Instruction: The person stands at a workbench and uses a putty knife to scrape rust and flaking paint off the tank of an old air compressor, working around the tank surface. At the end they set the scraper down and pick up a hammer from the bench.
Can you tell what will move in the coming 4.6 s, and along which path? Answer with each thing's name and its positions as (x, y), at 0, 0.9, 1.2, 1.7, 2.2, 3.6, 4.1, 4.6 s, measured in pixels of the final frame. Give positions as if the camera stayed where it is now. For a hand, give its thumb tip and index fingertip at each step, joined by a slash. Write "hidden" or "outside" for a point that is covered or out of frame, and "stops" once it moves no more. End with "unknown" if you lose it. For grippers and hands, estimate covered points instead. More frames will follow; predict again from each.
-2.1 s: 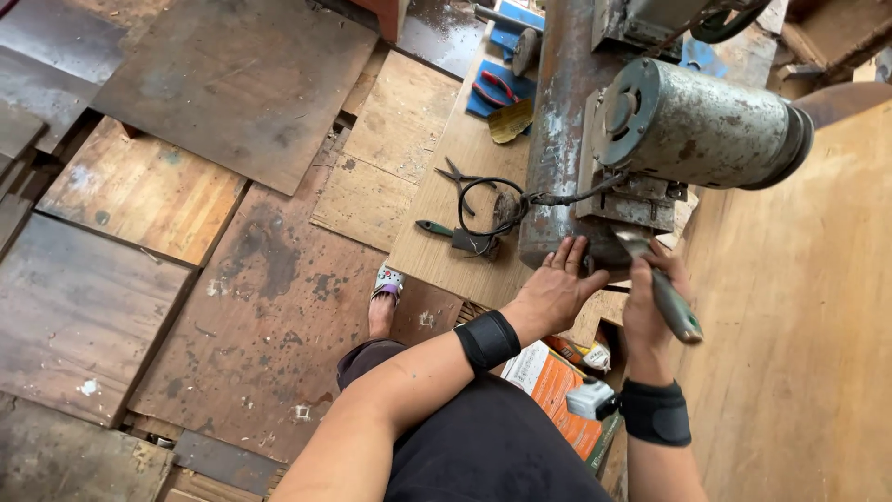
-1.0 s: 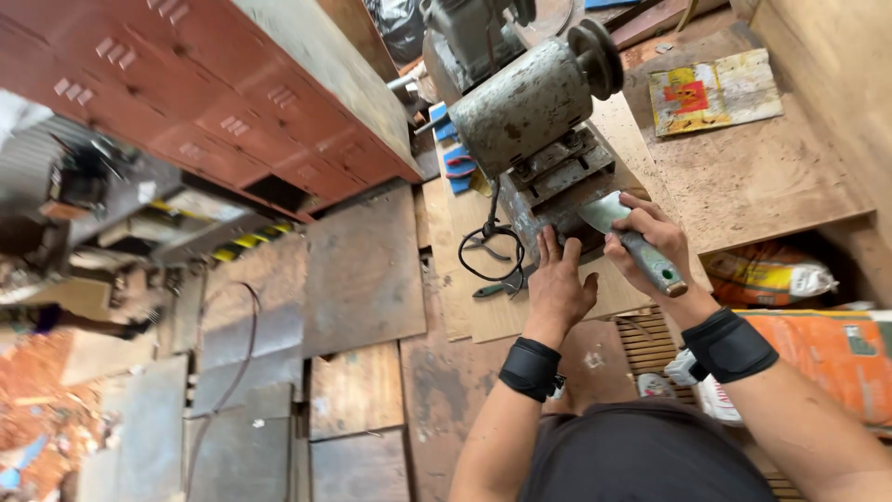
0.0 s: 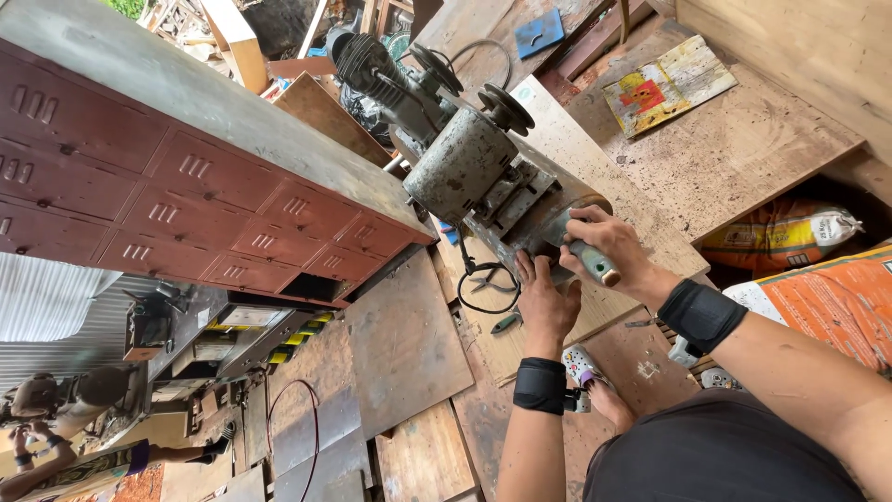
green-handled putty knife: (580, 251) (588, 248) (589, 234) (594, 241) (581, 232) (576, 246) (566, 236) (569, 236)
left hand: (579, 281)/(549, 263) (574, 282)/(547, 264) (579, 282)/(549, 264) (578, 279)/(549, 261) (580, 280)/(548, 261) (571, 273)/(542, 253) (572, 267)/(542, 239) (560, 269)/(533, 243)
right hand: (562, 253)/(573, 243) (567, 253)/(576, 243) (570, 240)/(583, 230) (573, 243)/(580, 234) (564, 239)/(574, 231) (554, 247)/(562, 236) (543, 238)/(555, 231) (540, 241)/(549, 231)

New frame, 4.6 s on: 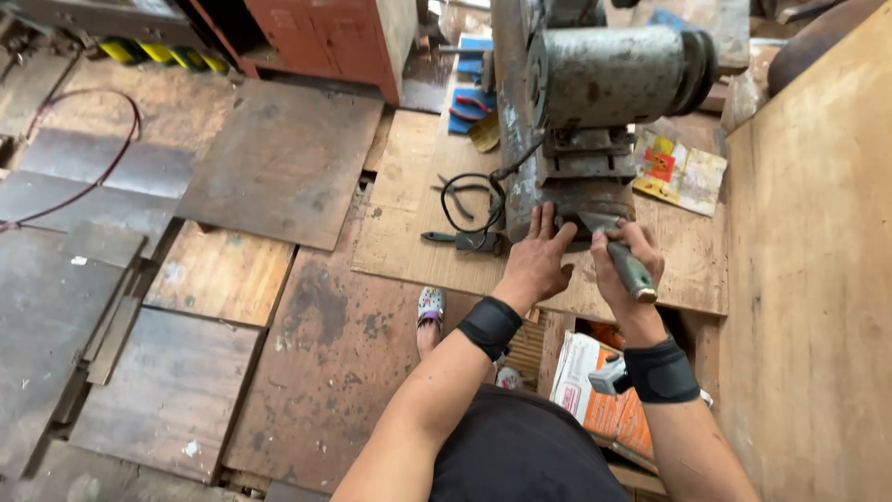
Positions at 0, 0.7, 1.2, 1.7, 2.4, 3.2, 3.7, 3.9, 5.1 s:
green-handled putty knife: (620, 257) (580, 250) (586, 241) (619, 253) (628, 227) (598, 243) (592, 248) (601, 248) (616, 254)
left hand: (568, 268)/(572, 230) (557, 254)/(566, 227) (562, 253)/(571, 225) (557, 257)/(575, 226) (559, 255)/(577, 225) (560, 256)/(568, 221) (554, 256)/(562, 218) (561, 255)/(567, 218) (562, 267)/(592, 232)
right hand: (595, 238)/(607, 237) (560, 230)/(572, 231) (568, 227)/(579, 226) (591, 230)/(602, 230) (592, 212)/(600, 216) (580, 228)/(594, 226) (575, 224)/(591, 225) (583, 224)/(600, 224) (592, 232)/(606, 234)

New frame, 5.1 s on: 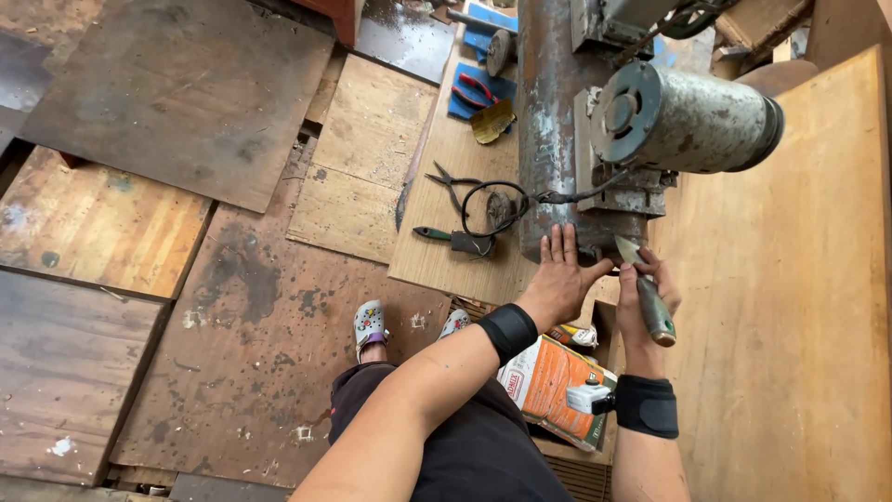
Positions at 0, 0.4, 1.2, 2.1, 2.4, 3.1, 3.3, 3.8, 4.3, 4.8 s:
green-handled putty knife: (647, 290) (650, 290) (666, 289) (705, 269) (672, 278) (695, 285) (684, 279) (678, 270) (660, 285) (642, 256)
left hand: (572, 285)/(608, 257) (574, 284)/(608, 258) (580, 299)/(602, 261) (568, 291)/(605, 267) (570, 291)/(601, 268) (571, 298)/(600, 266) (572, 295)/(602, 268) (570, 300)/(597, 267) (574, 300)/(599, 266) (566, 293)/(587, 263)
right hand: (629, 265)/(637, 268) (625, 263)/(631, 269) (643, 258)/(644, 267) (669, 247)/(671, 259) (644, 250)/(645, 262) (662, 256)/(662, 270) (655, 252)/(659, 271) (653, 245)/(654, 261) (646, 261)/(655, 258) (630, 245)/(634, 254)

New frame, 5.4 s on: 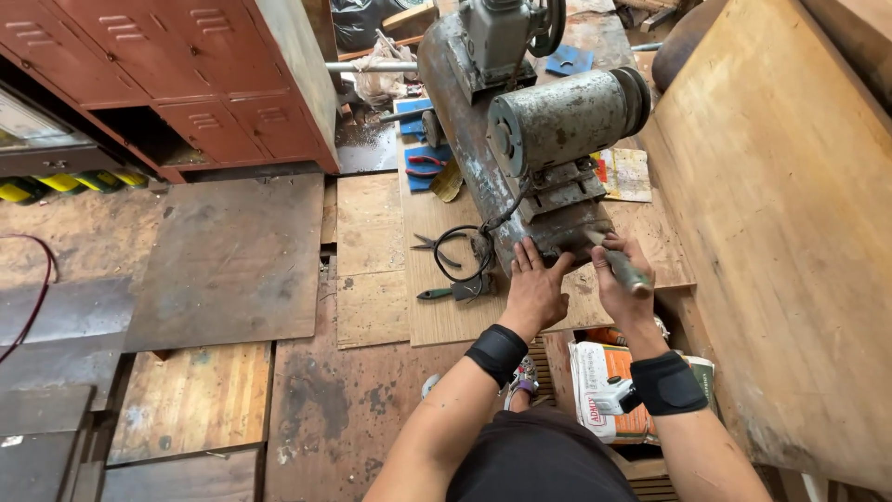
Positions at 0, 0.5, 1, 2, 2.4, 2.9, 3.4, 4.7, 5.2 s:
green-handled putty knife: (617, 262) (637, 242) (658, 264) (687, 357) (671, 360) (625, 323) (616, 284) (623, 282) (666, 306)
right hand: (593, 250)/(605, 246) (603, 234)/(601, 241) (626, 244)/(620, 241) (661, 337)/(663, 323) (649, 345)/(650, 328) (600, 323)/(612, 289) (602, 275)/(604, 255) (594, 285)/(609, 253) (635, 298)/(647, 279)

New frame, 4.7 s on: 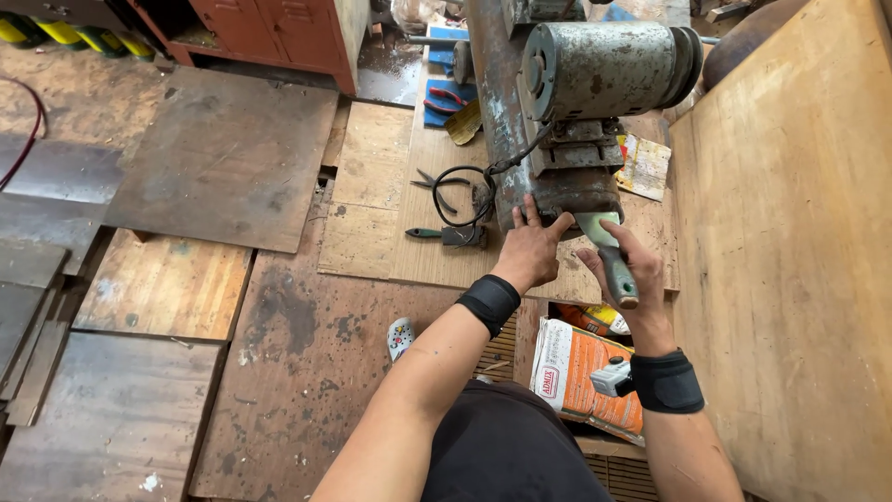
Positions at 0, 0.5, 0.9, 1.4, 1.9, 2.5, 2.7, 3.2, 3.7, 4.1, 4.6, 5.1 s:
green-handled putty knife: (609, 255) (646, 286) (630, 266) (612, 252) (604, 240) (605, 236) (604, 236) (592, 213) (602, 230) (603, 227) (597, 230) (595, 213)
right hand: (580, 253)/(603, 223) (617, 271)/(634, 257) (624, 273)/(638, 257) (606, 273)/(621, 256) (603, 264)/(606, 254) (607, 261)/(599, 243) (604, 263)/(601, 243) (585, 239)/(586, 223) (594, 260)/(597, 254) (597, 255)/(598, 256) (585, 256)/(594, 237) (584, 245)/(594, 222)

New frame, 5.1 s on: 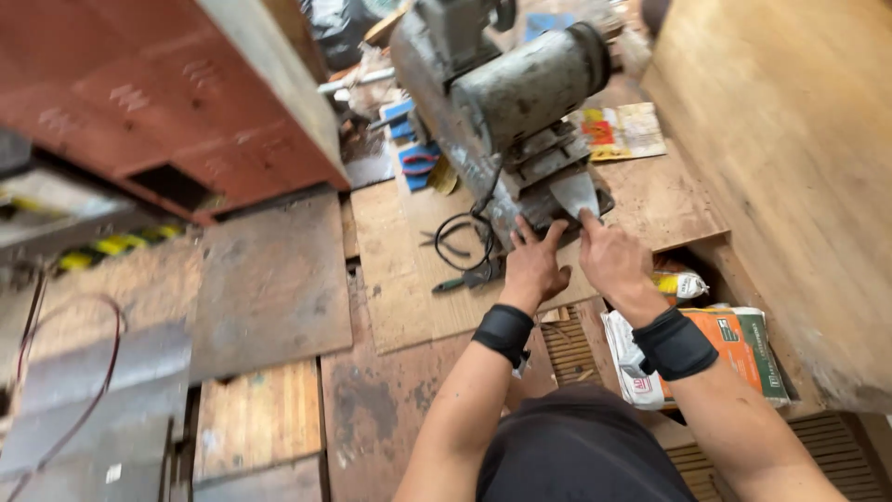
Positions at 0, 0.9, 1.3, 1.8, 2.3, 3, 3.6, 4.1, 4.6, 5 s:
green-handled putty knife: (580, 201) (603, 209) (594, 205) (590, 208) (579, 207) (587, 207) (586, 213) (585, 243) (587, 237) (553, 232)
left hand: (569, 271)/(563, 222) (569, 263)/(558, 217) (570, 262)/(557, 218) (567, 260)/(554, 218) (567, 265)/(558, 223) (563, 264)/(558, 220) (556, 265)/(554, 221) (544, 270)/(556, 222) (535, 289)/(535, 229) (531, 279)/(527, 231)
right hand: (583, 234)/(583, 209) (625, 242)/(608, 214) (612, 241)/(597, 208) (613, 244)/(593, 214) (608, 236)/(584, 215) (614, 247)/(591, 217) (607, 252)/(589, 224) (591, 280)/(588, 250) (597, 269)/(597, 234) (573, 255)/(560, 221)

